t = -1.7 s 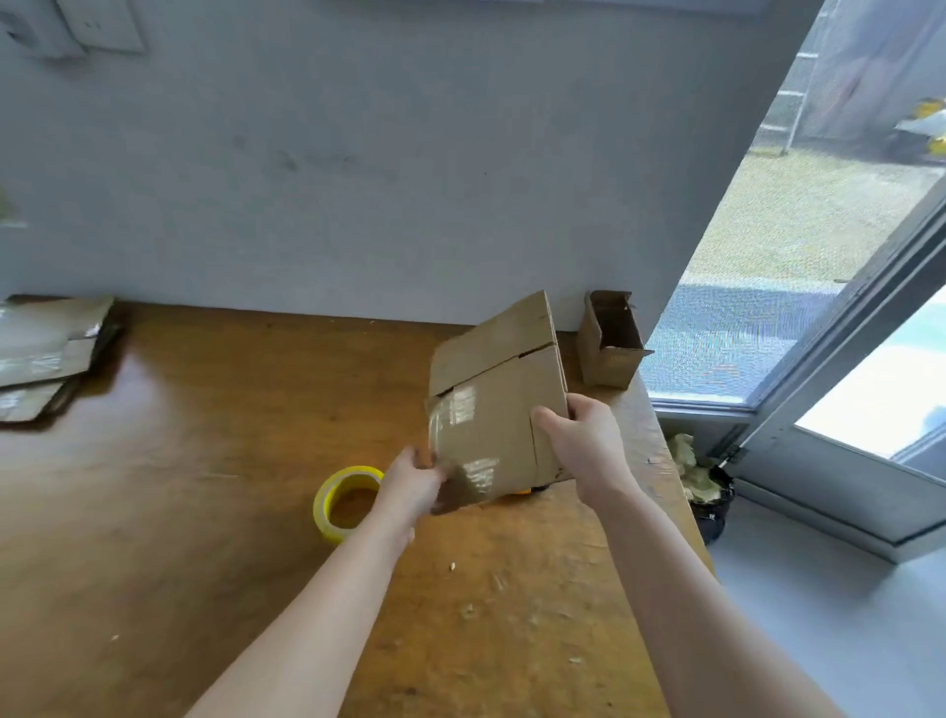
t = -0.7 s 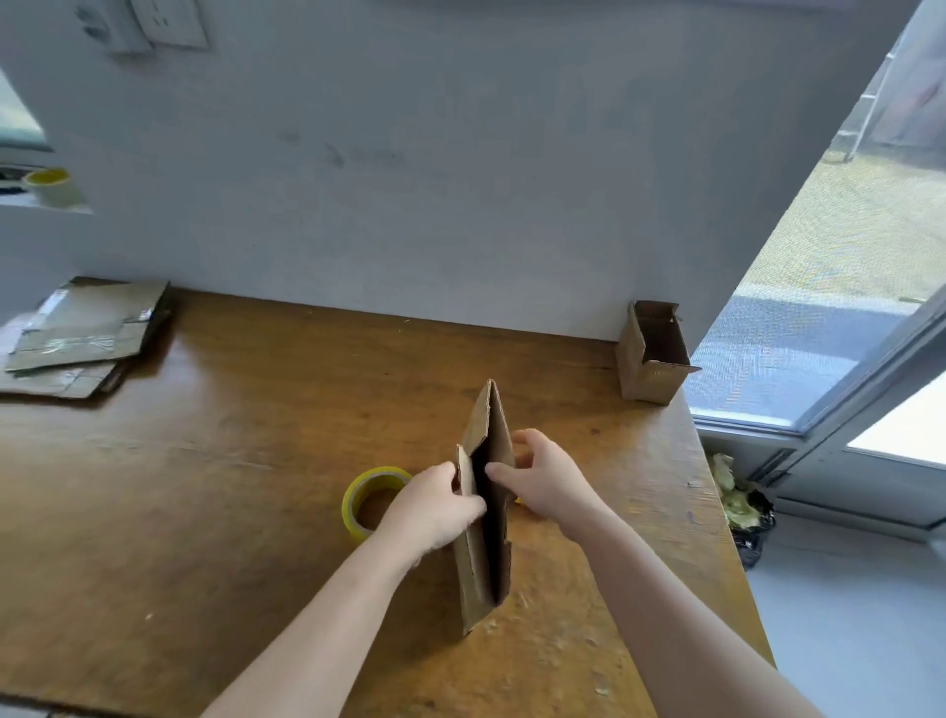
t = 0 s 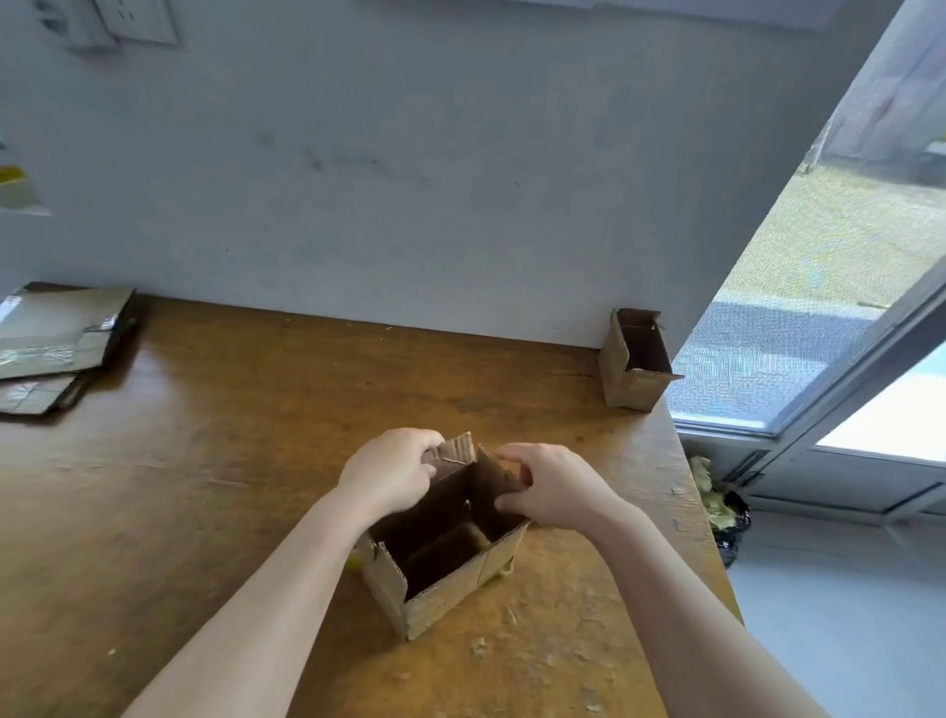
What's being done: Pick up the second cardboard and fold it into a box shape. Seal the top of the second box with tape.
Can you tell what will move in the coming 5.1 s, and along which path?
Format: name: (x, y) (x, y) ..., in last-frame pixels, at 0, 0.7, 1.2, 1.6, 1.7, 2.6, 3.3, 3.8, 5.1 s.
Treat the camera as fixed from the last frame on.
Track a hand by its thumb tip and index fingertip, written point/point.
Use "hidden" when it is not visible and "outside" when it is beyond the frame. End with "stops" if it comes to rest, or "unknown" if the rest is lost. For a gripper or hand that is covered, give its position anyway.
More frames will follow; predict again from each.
small brown cardboard box: (443, 540) (453, 542) (459, 545) (460, 555) (462, 556) (468, 559) (490, 559) (490, 559) (501, 565)
yellow tape roll: (355, 561) (355, 561) (355, 561) (355, 561) (355, 561) (355, 561) (355, 561) (433, 444) (566, 526)
left hand: (430, 461)/(450, 450) (394, 471)/(408, 492) (420, 494)/(408, 500) (414, 505)/(415, 501) (433, 496)/(418, 497) (422, 533)/(426, 515) (409, 497)/(420, 499) (410, 461)/(404, 481) (477, 563)/(466, 538)
right hand: (497, 495)/(489, 453) (507, 496)/(506, 461) (495, 502)/(510, 476) (499, 489)/(477, 463) (487, 479)/(475, 462) (472, 507)/(481, 457) (488, 533)/(494, 503) (488, 530)/(493, 500) (509, 503)/(519, 503)

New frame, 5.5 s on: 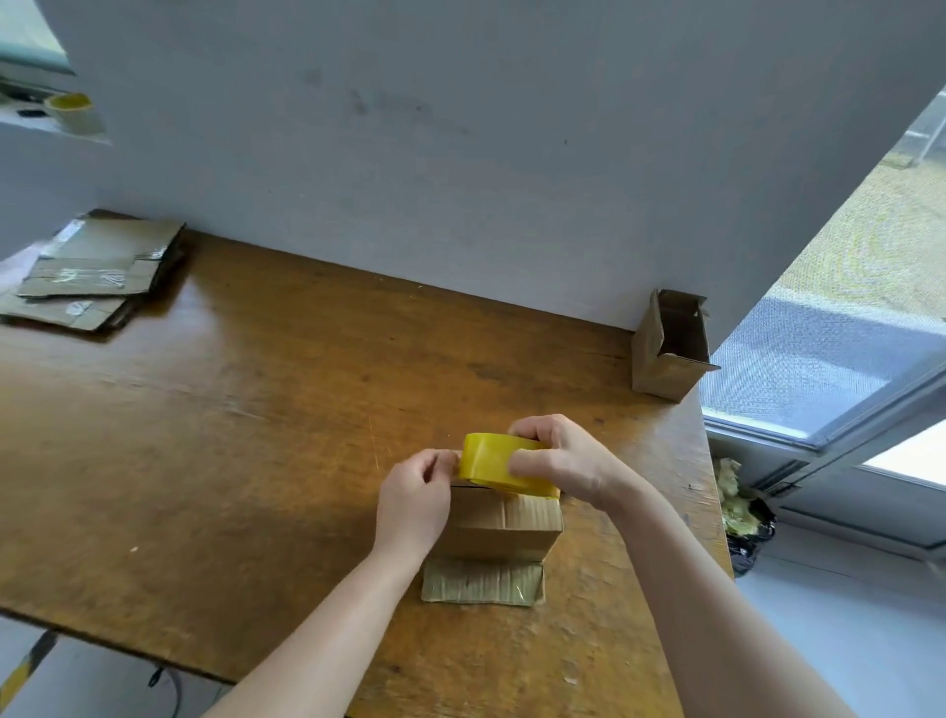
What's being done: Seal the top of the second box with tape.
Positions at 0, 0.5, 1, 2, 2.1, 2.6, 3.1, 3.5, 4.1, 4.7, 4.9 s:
yellow tape roll: (507, 463) (497, 474) (504, 474) (476, 475) (476, 475) (469, 474) (469, 458) (521, 464) (679, 506) (645, 513) (643, 510)
left hand: (446, 447)/(463, 458) (427, 463)/(435, 479) (403, 476)/(417, 481) (420, 488)/(429, 496) (413, 492)/(403, 491) (410, 462)/(420, 450) (434, 461)/(443, 435) (440, 459)/(454, 448) (433, 453)/(438, 442) (435, 454)/(435, 442) (461, 456)/(446, 445)
right hand: (505, 467)/(514, 470) (481, 473)/(501, 473) (464, 452)/(509, 457) (432, 452)/(472, 450) (432, 452)/(476, 452) (435, 450)/(478, 456) (435, 445)/(482, 456) (467, 439)/(509, 464) (564, 449)/(596, 469) (552, 475)/(584, 494) (550, 476)/(596, 496)

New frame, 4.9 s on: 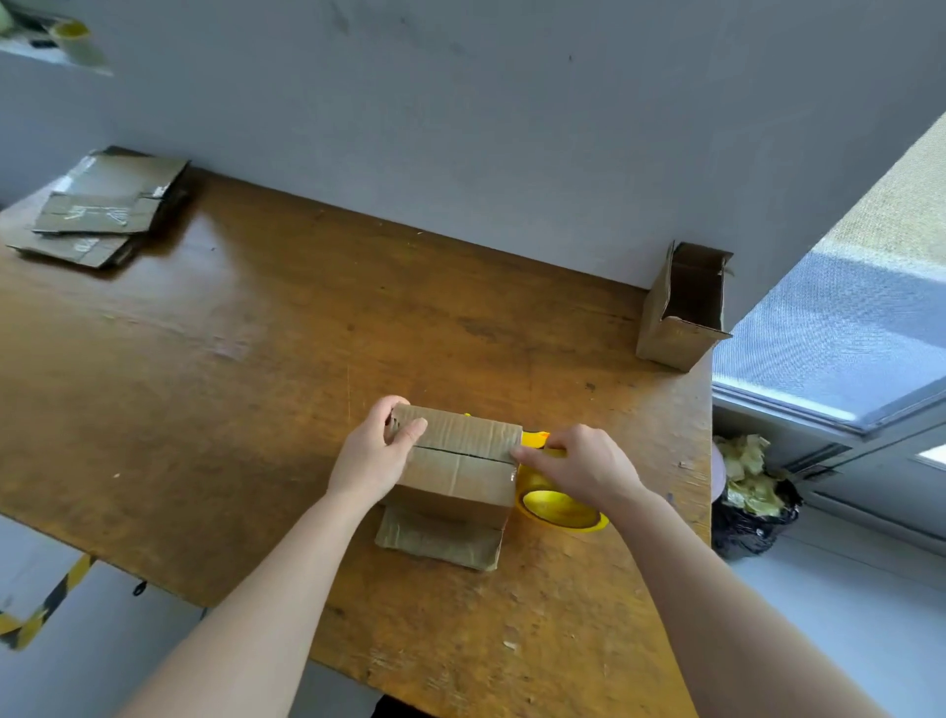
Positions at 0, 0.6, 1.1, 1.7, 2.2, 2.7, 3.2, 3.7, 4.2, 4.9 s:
small brown cardboard box: (451, 481) (386, 453) (348, 406) (347, 409) (350, 404) (344, 390) stops
yellow tape roll: (562, 494) (470, 516) (391, 500) (406, 525) (395, 519) (393, 522) (385, 513) (375, 502) (370, 493) (359, 494)
yellow and black utility knife: (532, 440) (532, 440) (532, 440) (532, 440) (532, 440) (532, 440) (532, 440) (474, 431) (453, 447) (408, 424)
left hand: (419, 415)/(409, 402) (417, 422)/(378, 378) (384, 401)/(358, 354) (393, 437)/(368, 366) (392, 446)/(366, 363) (376, 464)/(364, 453) (379, 460)/(383, 425) (395, 463)/(374, 422) (394, 460)/(372, 416) (385, 460)/(364, 424)
right hand: (509, 443)/(556, 468) (449, 440)/(479, 478) (390, 455)/(403, 479) (381, 456)/(413, 475) (368, 503)/(414, 461) (369, 506)/(400, 480) (370, 515)/(382, 486) (496, 465)/(495, 420) (431, 435)/(466, 453) (384, 417)/(447, 429)

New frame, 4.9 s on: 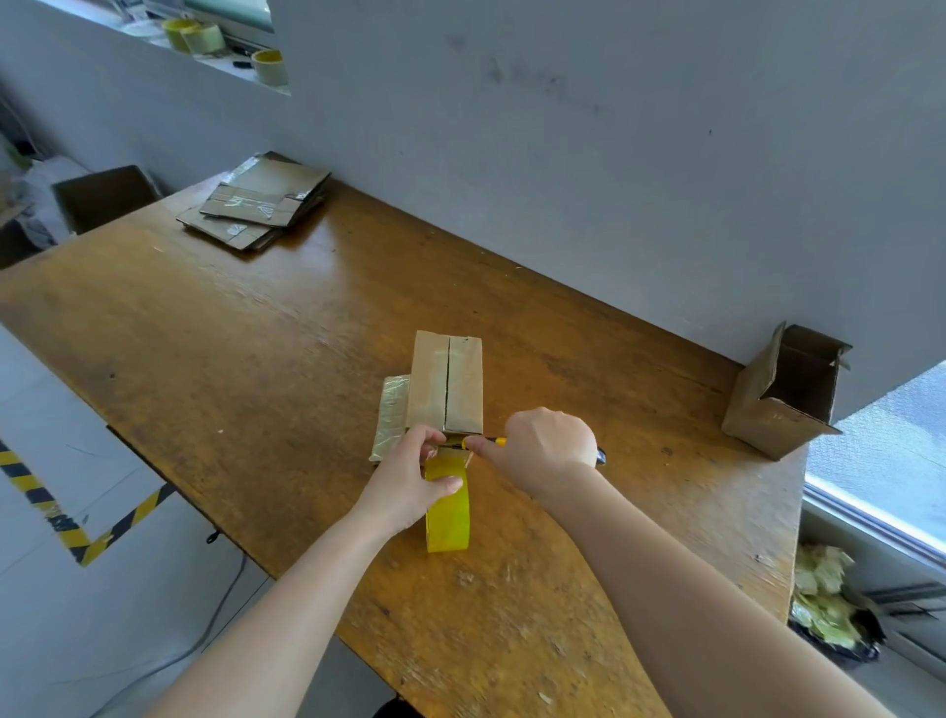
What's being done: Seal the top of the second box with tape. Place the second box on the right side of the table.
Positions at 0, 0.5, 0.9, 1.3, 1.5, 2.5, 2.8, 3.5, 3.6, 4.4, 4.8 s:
small brown cardboard box: (443, 392) (443, 392) (435, 386) (423, 387) (425, 387) (422, 391) (423, 390) (424, 389) (425, 389) (434, 364) (479, 357)
yellow tape roll: (446, 500) (426, 507) (423, 504) (407, 500) (371, 505) (352, 518) stops
yellow and black utility knife: (517, 446) (536, 509) (530, 525) stops
left hand: (460, 475)/(447, 436) (447, 476)/(432, 441) (446, 475)/(433, 453) (435, 469)/(427, 451) (416, 481)/(404, 447) (423, 519)/(419, 499) (409, 537)/(407, 527) (422, 440)/(401, 373) (420, 440)/(400, 372) (398, 410)/(397, 400) (403, 366)/(400, 339)
right hand: (469, 433)/(526, 459) (499, 504)/(539, 501) (437, 438)/(443, 382) (428, 455)/(434, 406) (425, 442)/(429, 397) (419, 441)/(427, 392) (425, 441)/(429, 390) (438, 442)/(439, 378) (451, 445)/(440, 374) (450, 384)/(478, 362) (469, 401)/(453, 380)

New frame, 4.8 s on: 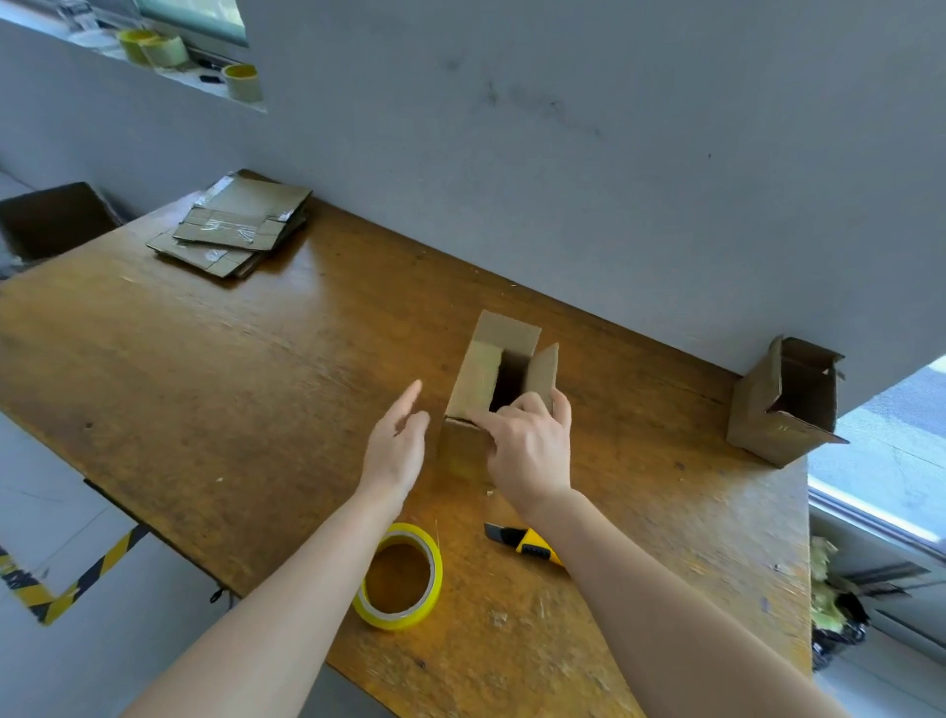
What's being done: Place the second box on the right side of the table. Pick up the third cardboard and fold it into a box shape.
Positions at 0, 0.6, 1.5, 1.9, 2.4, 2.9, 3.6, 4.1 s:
small brown cardboard box: (500, 388) (517, 407) (712, 366) (712, 360) (721, 357) stops
left hand: (425, 404)/(417, 374) (512, 428)/(482, 389) (702, 351)/(688, 341) (704, 350)/(695, 335) (576, 357)/(569, 323) (257, 328)/(265, 304) (54, 272)/(65, 261) (116, 243)/(126, 241)
right hand: (494, 435)/(476, 414) (552, 430)/(569, 401) (763, 377)/(757, 371) (762, 368)/(752, 362) (674, 375)/(688, 351) (363, 334)/(376, 294) (144, 271)/(164, 242) (198, 250)/(221, 236)

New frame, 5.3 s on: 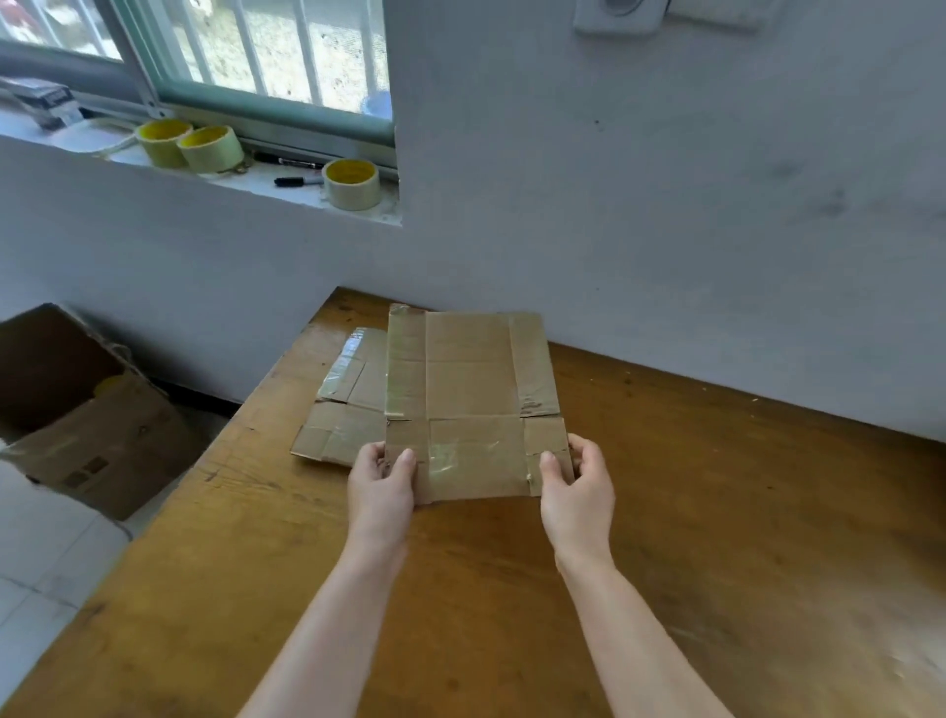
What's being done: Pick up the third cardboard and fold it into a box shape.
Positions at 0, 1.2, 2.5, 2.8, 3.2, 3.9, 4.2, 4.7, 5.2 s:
brown cardboard box with old tape strips: (473, 403) outside outside outside outside outside outside outside outside
left hand: (410, 450)/(407, 444) outside outside outside outside outside outside outside outside
right hand: (550, 451)/(565, 430) outside outside outside outside outside outside outside outside

